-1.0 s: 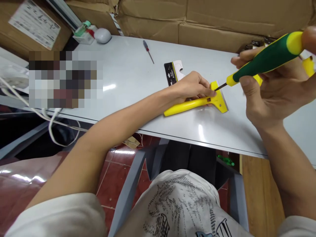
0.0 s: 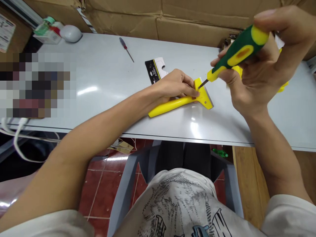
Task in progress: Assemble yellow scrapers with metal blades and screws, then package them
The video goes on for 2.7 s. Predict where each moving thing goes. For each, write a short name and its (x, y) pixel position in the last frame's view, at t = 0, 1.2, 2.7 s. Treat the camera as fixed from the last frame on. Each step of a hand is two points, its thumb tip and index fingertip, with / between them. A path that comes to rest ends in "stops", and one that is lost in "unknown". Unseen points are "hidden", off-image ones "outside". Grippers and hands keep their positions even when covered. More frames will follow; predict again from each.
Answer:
green and yellow screwdriver: (230, 60) (206, 70) (225, 66)
right hand: (219, 99)/(242, 22) (209, 97)/(205, 37) (227, 95)/(233, 36)

